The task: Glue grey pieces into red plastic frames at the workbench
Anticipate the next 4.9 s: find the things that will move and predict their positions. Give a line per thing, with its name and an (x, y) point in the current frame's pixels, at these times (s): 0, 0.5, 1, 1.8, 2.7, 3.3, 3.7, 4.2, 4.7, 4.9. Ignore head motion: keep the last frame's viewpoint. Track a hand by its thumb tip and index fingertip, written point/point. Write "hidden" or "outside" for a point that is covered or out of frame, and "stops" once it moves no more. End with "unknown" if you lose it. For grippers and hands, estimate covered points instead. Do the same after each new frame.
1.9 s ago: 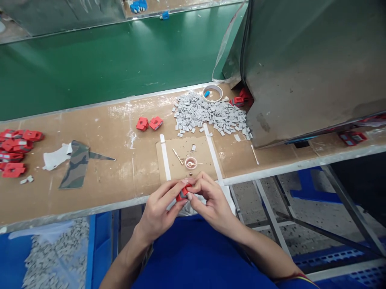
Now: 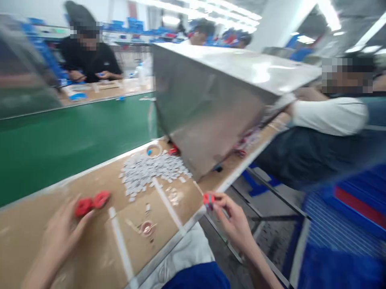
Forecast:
red plastic frame: (209, 200) (238, 155) (239, 161) stops
red plastic frame: hidden hidden (115, 245) (112, 263) (134, 259) (138, 260) stops
thin wooden glue stick: (151, 228) (151, 228) (151, 228) (155, 229) (155, 223) (143, 248) (144, 248) (154, 228) stops
right hand: (215, 203)/(215, 210) (236, 154)/(238, 155) (213, 198)/(210, 198) (161, 232)/(157, 224) (158, 219)/(162, 222) (147, 244)/(152, 247) (148, 244)/(153, 249) (154, 229)/(155, 227) (160, 187)/(157, 189) (157, 185)/(155, 188)

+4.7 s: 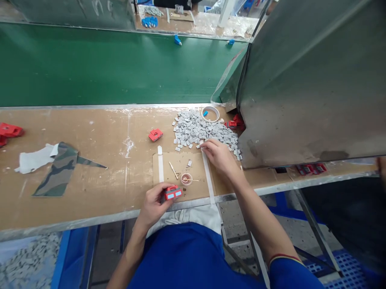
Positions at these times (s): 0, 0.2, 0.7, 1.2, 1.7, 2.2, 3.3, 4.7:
red plastic frame: (173, 193) (173, 194) (173, 198) (172, 201) (172, 203) (171, 206) (171, 206) (175, 206)
small grey plastic piece: hidden hidden (199, 147) (179, 197) (176, 198) (174, 200) (174, 201) hidden
left hand: (174, 196)/(175, 190) (175, 197)/(175, 191) (174, 203)/(176, 186) (174, 206)/(175, 192) (175, 206)/(177, 195) (174, 207)/(177, 196) (173, 207)/(176, 195) (178, 207)/(182, 198)
right hand: (204, 150)/(199, 150) (199, 148)/(195, 149) (201, 149)/(199, 152) (179, 198)/(178, 199) (179, 197)/(182, 207) (178, 199)/(182, 210) (179, 202)/(181, 211) (183, 205)/(179, 213)

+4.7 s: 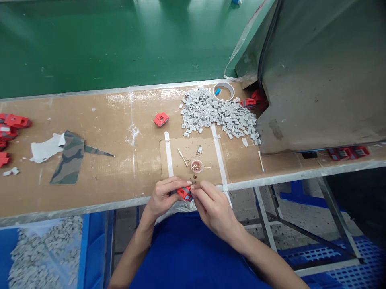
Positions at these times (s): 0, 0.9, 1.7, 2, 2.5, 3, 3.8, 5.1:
red plastic frame: (185, 193) (185, 218) (199, 192) (205, 192) (211, 195) (213, 192) (212, 189) (213, 199)
left hand: (188, 195)/(192, 185) (184, 210)/(197, 205) (186, 197)/(190, 189) (189, 193)/(192, 192) (190, 196)/(192, 194) (191, 194)/(192, 193) (189, 191)/(193, 192) (192, 201)/(202, 186)
right hand: (193, 193)/(189, 200) (191, 211)/(199, 216) (192, 197)/(188, 179) (194, 197)/(191, 181) (196, 198)/(190, 183) (196, 196)/(190, 184) (197, 194)/(192, 180) (204, 195)/(204, 201)

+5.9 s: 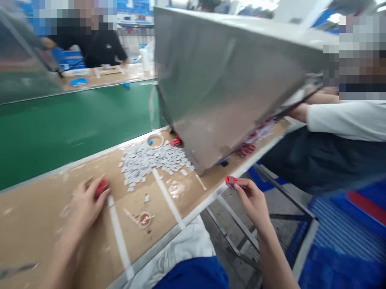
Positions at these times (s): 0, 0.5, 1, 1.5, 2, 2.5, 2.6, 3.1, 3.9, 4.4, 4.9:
red plastic frame: (231, 181) (243, 154) (235, 164) stops
red plastic frame: (101, 189) (102, 215) (104, 255) (123, 259) (128, 256) (134, 256) (134, 257) (134, 256) (133, 256) (128, 257) (126, 264)
thin wooden glue stick: (149, 218) (149, 218) (149, 218) (150, 219) (153, 218) (139, 245) (137, 248) (136, 248) (151, 223) stops
right hand: (236, 186)/(234, 187) (243, 156)/(241, 157) (216, 201)/(217, 198) (154, 218)/(149, 222) (156, 213)/(159, 217) (145, 239)/(147, 245) (142, 243)/(144, 249) (140, 245)/(141, 253) (154, 221)/(156, 227) (171, 180)/(169, 179) (173, 181)/(174, 183)

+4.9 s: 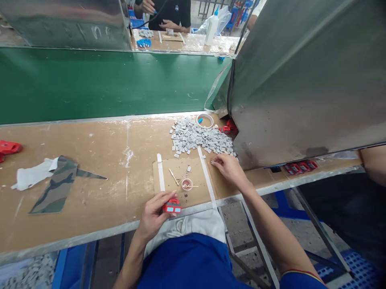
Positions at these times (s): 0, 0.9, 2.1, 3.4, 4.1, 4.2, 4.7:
red plastic frame: (173, 206) (171, 214) (174, 217) (187, 207) (188, 201) (187, 202) (184, 207)
small grey plastic piece: (212, 161) (176, 207) hidden hidden hidden hidden hidden
left hand: (177, 211)/(177, 194) (176, 218)/(175, 203) (178, 219)/(180, 207) (181, 211)/(184, 210) (183, 212)/(185, 201) (183, 212)/(182, 194) (185, 215)/(186, 196)
right hand: (213, 161)/(213, 164) (177, 206)/(179, 211) (175, 213)/(181, 219) (190, 214)/(183, 198) (192, 208)/(187, 198) (193, 208)/(190, 196) (194, 209)/(192, 211)

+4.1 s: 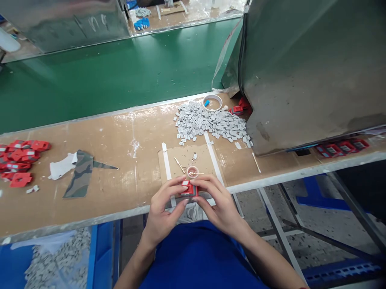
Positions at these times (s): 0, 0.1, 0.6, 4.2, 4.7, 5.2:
left hand: (186, 199)/(187, 188) (187, 199)/(184, 181) (188, 201)/(188, 184) (166, 157)/(161, 157) (161, 159)/(160, 157) (148, 180)/(153, 175)
right hand: (195, 195)/(188, 185) (196, 196)/(191, 184) (196, 196)/(194, 198) unknown

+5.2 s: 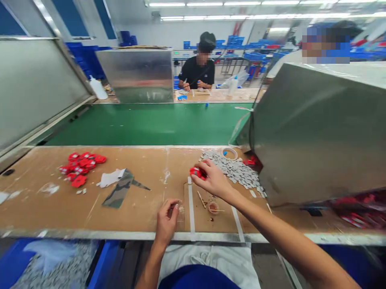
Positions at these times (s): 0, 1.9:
handful of red plastic frames: (197, 172) (209, 171)
right hand: (193, 177)/(194, 173) (312, 155)/(315, 146)

